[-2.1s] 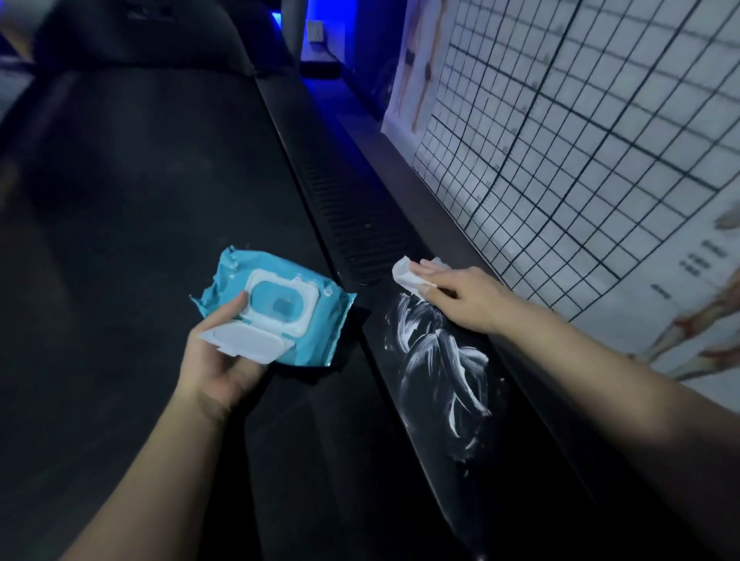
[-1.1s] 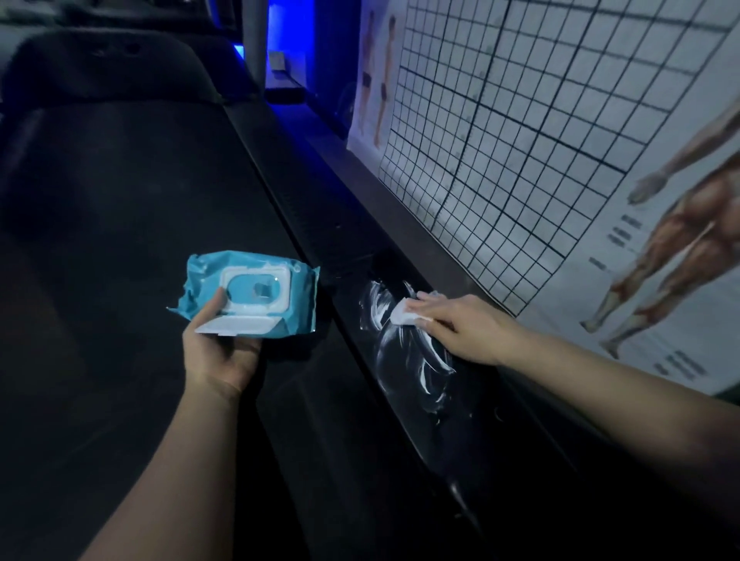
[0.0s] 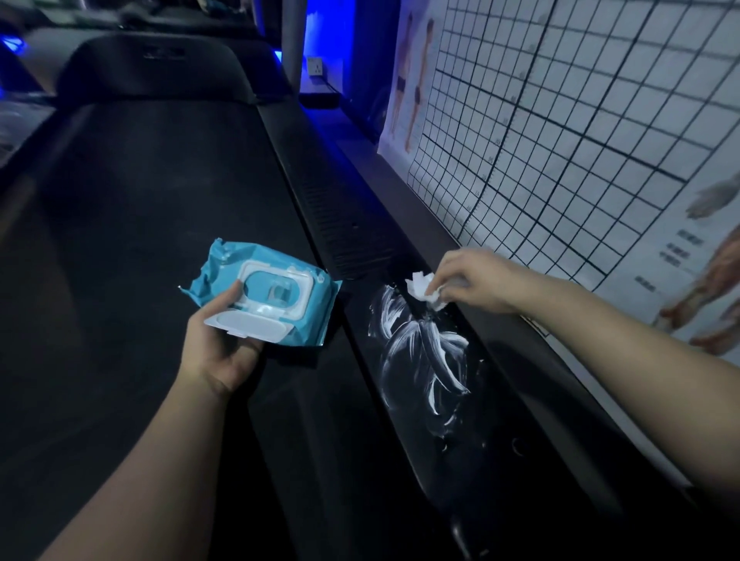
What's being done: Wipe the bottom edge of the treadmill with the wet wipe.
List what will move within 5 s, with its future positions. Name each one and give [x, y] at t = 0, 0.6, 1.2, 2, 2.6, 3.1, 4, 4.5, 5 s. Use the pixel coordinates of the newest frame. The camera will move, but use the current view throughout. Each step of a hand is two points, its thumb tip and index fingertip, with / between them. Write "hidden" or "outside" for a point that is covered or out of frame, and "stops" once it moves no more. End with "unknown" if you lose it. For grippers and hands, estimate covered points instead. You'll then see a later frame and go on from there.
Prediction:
teal wet wipe pack: [265, 294] [269, 293] [268, 292] [264, 293] [265, 296] [268, 298] [272, 297] [269, 298] [273, 309]
white wet wipe: [424, 288] [410, 289] [422, 274] [432, 327] [412, 287] [439, 261] [405, 267] [432, 323] [461, 347]
left hand: [250, 283]/[266, 273] [252, 284]/[268, 276] [249, 283]/[267, 275] [246, 285]/[262, 275] [248, 289]/[259, 278] [250, 291]/[263, 281] [254, 289]/[269, 279] [253, 292]/[265, 282] [250, 313]/[261, 299]
right hand: [438, 294]/[428, 293] [439, 293]/[415, 294] [430, 272]/[421, 272] [448, 322]/[428, 325] [439, 296]/[412, 289] [454, 253]/[438, 235] [405, 267]/[399, 265] [431, 324]/[425, 321] [446, 335]/[441, 334]

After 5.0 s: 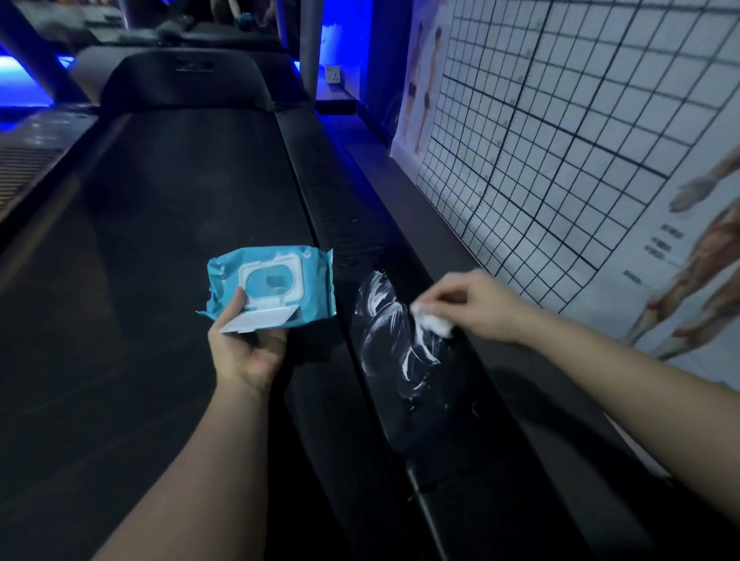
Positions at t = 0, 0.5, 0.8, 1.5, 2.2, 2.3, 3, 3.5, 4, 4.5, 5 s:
teal wet wipe pack: [271, 286] [278, 288] [278, 290] [289, 292] stops
white wet wipe: [431, 320] [416, 318] [418, 349] [414, 322] [425, 308] [418, 327] [434, 324] [430, 309] [434, 366] [447, 315] [431, 360]
left hand: [251, 288]/[261, 277] [260, 285]/[269, 276] [263, 289]/[271, 279] [274, 287]/[282, 277] stops
right hand: [419, 310]/[414, 309] [423, 315]/[408, 315] [423, 346]/[409, 346] [422, 320]/[408, 320] [421, 305]/[413, 304] [422, 328]/[414, 326] [430, 319]/[427, 316] [424, 288]/[413, 286] [427, 357]/[414, 352] [446, 301]/[432, 297] [439, 342]/[419, 345]

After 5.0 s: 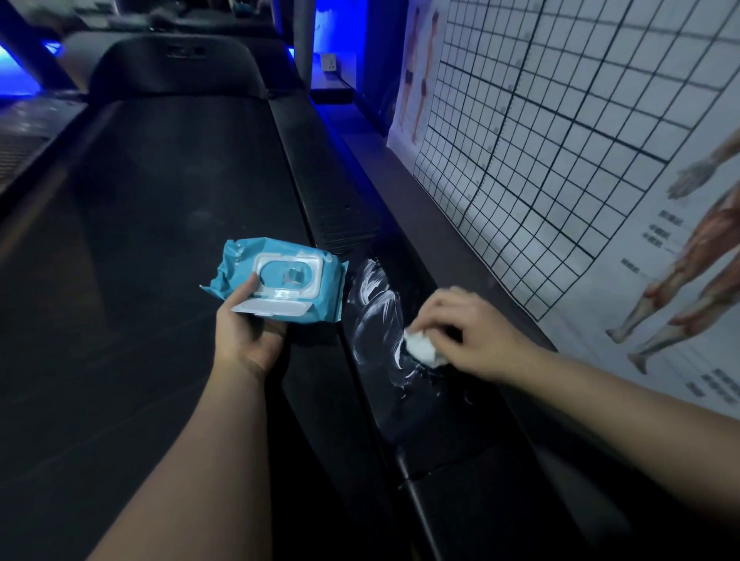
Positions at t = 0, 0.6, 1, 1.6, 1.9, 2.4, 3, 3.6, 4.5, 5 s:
white wet wipe: [423, 348] [413, 333] [400, 372] [397, 380] [391, 346] [402, 358] [378, 353] [368, 374] [349, 335] [375, 365]
right hand: [431, 330]/[411, 333] [424, 345]/[407, 347] [406, 376]/[394, 371] [395, 385]/[384, 374] [387, 341]/[383, 337] [405, 371]/[384, 349] [381, 367]/[388, 354] [379, 381]/[360, 373] [358, 339]/[344, 335] [368, 372]/[358, 368]

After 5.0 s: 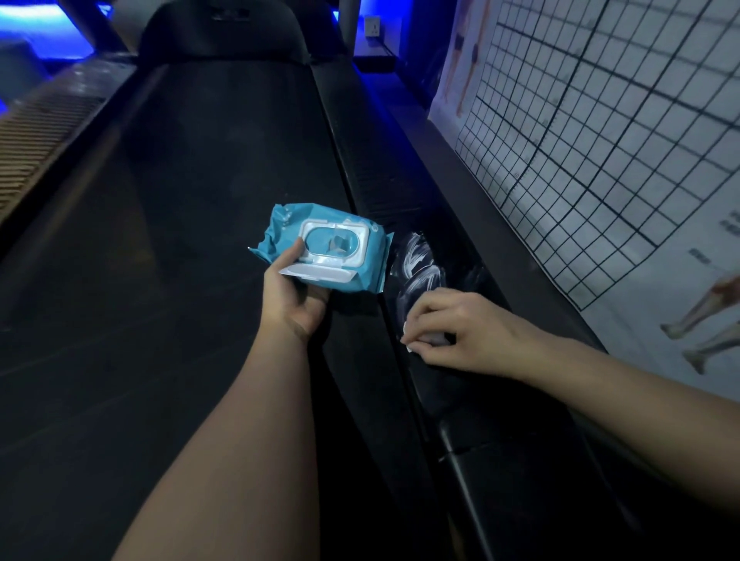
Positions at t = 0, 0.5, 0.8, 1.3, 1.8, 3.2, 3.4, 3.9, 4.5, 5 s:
teal wet wipe pack: [325, 248] [325, 248] [324, 247] [324, 248] [324, 248] [299, 238] [298, 238] [308, 234] stops
white wet wipe: [419, 338] [409, 339] [417, 318] [438, 332] [470, 263] [424, 296] [442, 294] [418, 285] [409, 245] [419, 224]
left hand: [310, 242]/[320, 234] [309, 243]/[320, 234] [311, 242]/[321, 234] [310, 242]/[319, 234] [310, 241]/[320, 234] [281, 234]/[295, 228] [280, 232]/[295, 225] [289, 226]/[307, 224] stops
right hand: [411, 345]/[401, 339] [406, 343]/[404, 345] [418, 326]/[417, 320] [431, 331]/[428, 327] [465, 261]/[463, 254] [433, 297]/[419, 291] [445, 296]/[431, 285] [433, 285]/[415, 283] [419, 250]/[404, 247] [424, 219]/[414, 214]

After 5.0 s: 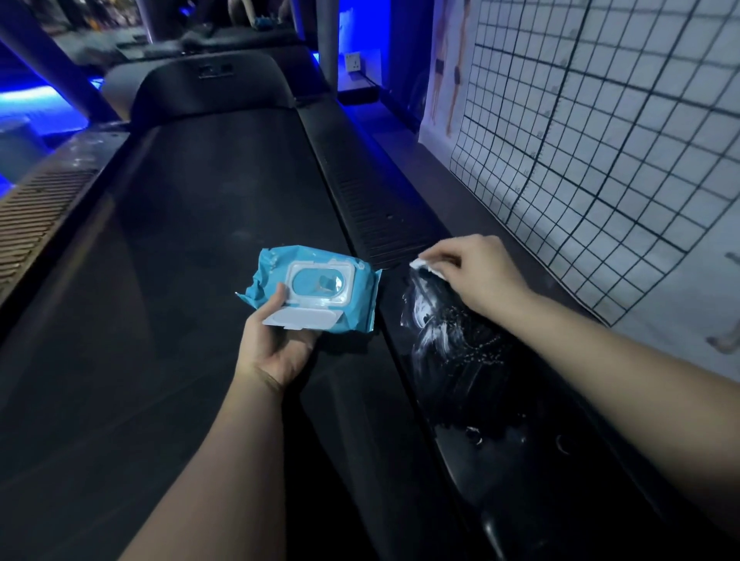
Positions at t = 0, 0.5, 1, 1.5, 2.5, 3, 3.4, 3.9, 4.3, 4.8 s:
white wet wipe: [425, 267] [424, 332] [410, 290] [423, 278] [447, 338] [430, 338] [399, 298] [438, 324] [412, 351] [449, 320]
right hand: [430, 261]/[419, 256] [434, 330]/[420, 334] [417, 297]/[406, 300] [425, 271]/[414, 271] [453, 340]/[437, 344] [440, 334]/[422, 336] [399, 296]/[390, 293] [443, 318]/[426, 318] [422, 347]/[404, 350] [465, 319]/[443, 325]

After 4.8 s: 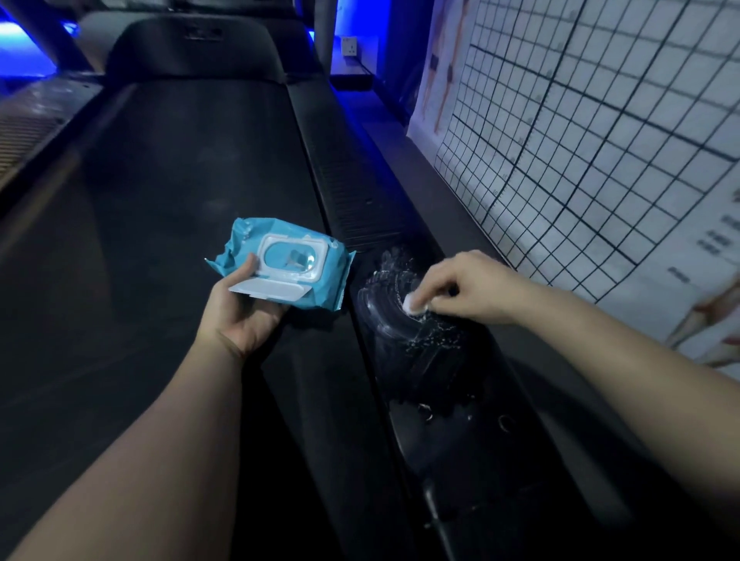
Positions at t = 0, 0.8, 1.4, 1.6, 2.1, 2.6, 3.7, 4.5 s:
white wet wipe: [414, 304] [421, 313] [380, 316] [418, 332] [377, 274] [405, 261] [424, 263] [421, 328]
right hand: [429, 304]/[408, 308] [414, 315]/[407, 305] [394, 318]/[370, 316] [423, 336]/[407, 336] [393, 274]/[368, 271] [418, 259]/[399, 255] [419, 273]/[410, 257] [432, 328]/[421, 322]

